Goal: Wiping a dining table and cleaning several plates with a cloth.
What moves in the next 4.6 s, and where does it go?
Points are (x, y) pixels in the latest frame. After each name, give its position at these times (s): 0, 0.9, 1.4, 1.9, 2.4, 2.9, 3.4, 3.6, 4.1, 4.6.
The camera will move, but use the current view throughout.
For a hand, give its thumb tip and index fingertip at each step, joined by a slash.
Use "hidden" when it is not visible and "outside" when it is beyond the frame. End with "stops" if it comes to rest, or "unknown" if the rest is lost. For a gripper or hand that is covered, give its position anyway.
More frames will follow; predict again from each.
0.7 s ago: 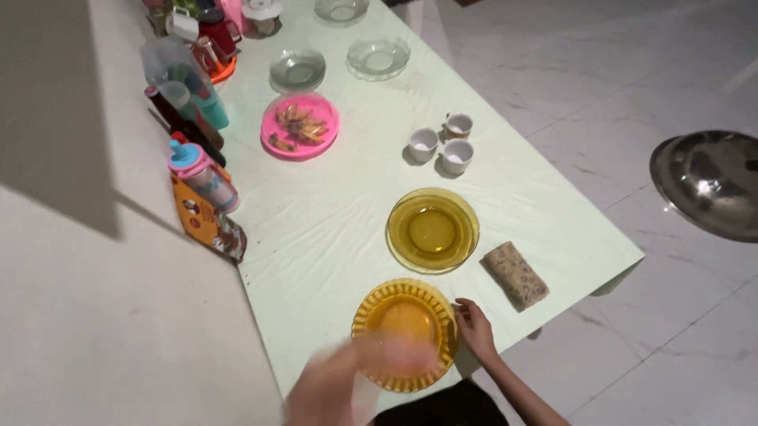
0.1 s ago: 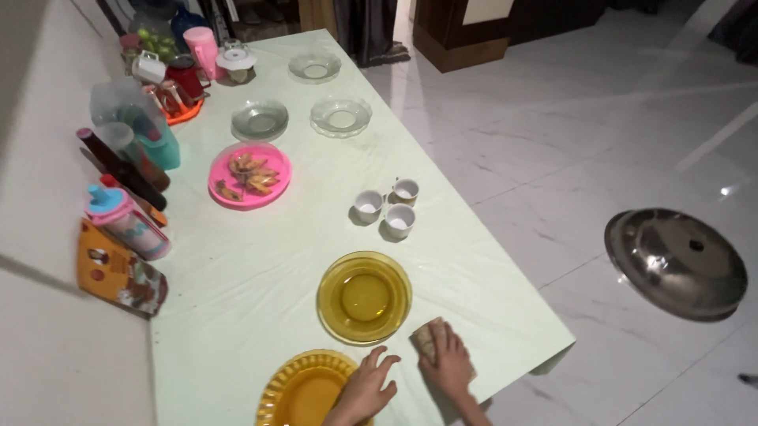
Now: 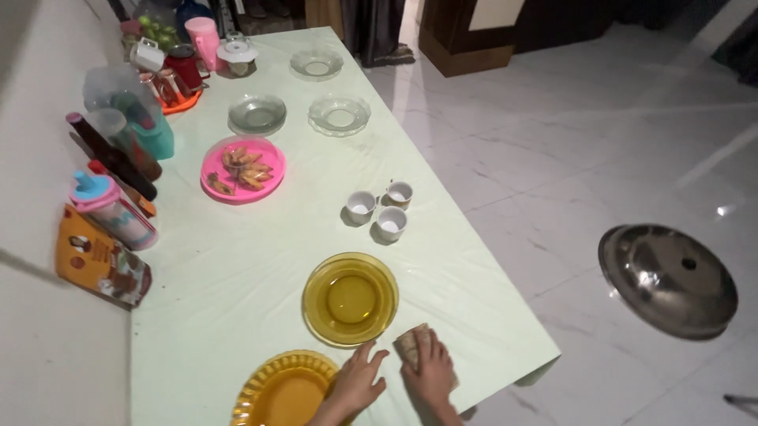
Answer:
folded patterned cloth: (423, 354) (423, 353) (427, 355) (427, 358) (308, 425) outside outside outside outside outside
amber fluted glass plate: (290, 400) (290, 400) (290, 400) (303, 417) (327, 416) (321, 418) (324, 410) (317, 415) (323, 404) (312, 409)
olive-yellow smooth glass plate: (351, 298) (346, 297) (305, 275) stops
left hand: (383, 382)/(386, 352) (373, 331)/(392, 309) (317, 344)/(313, 321) (248, 405)/(250, 412) (281, 388)/(281, 407) (280, 387)/(279, 413) (278, 385)/(283, 404) (277, 384)/(283, 405) (277, 379)/(284, 395) (270, 380)/(278, 397)
right hand: (406, 367)/(419, 330) (411, 370)/(416, 329) (418, 372)/(419, 331) (416, 365)/(421, 331) outside/(302, 398) outside/(346, 408) outside/(290, 425) outside outside/(291, 404) outside

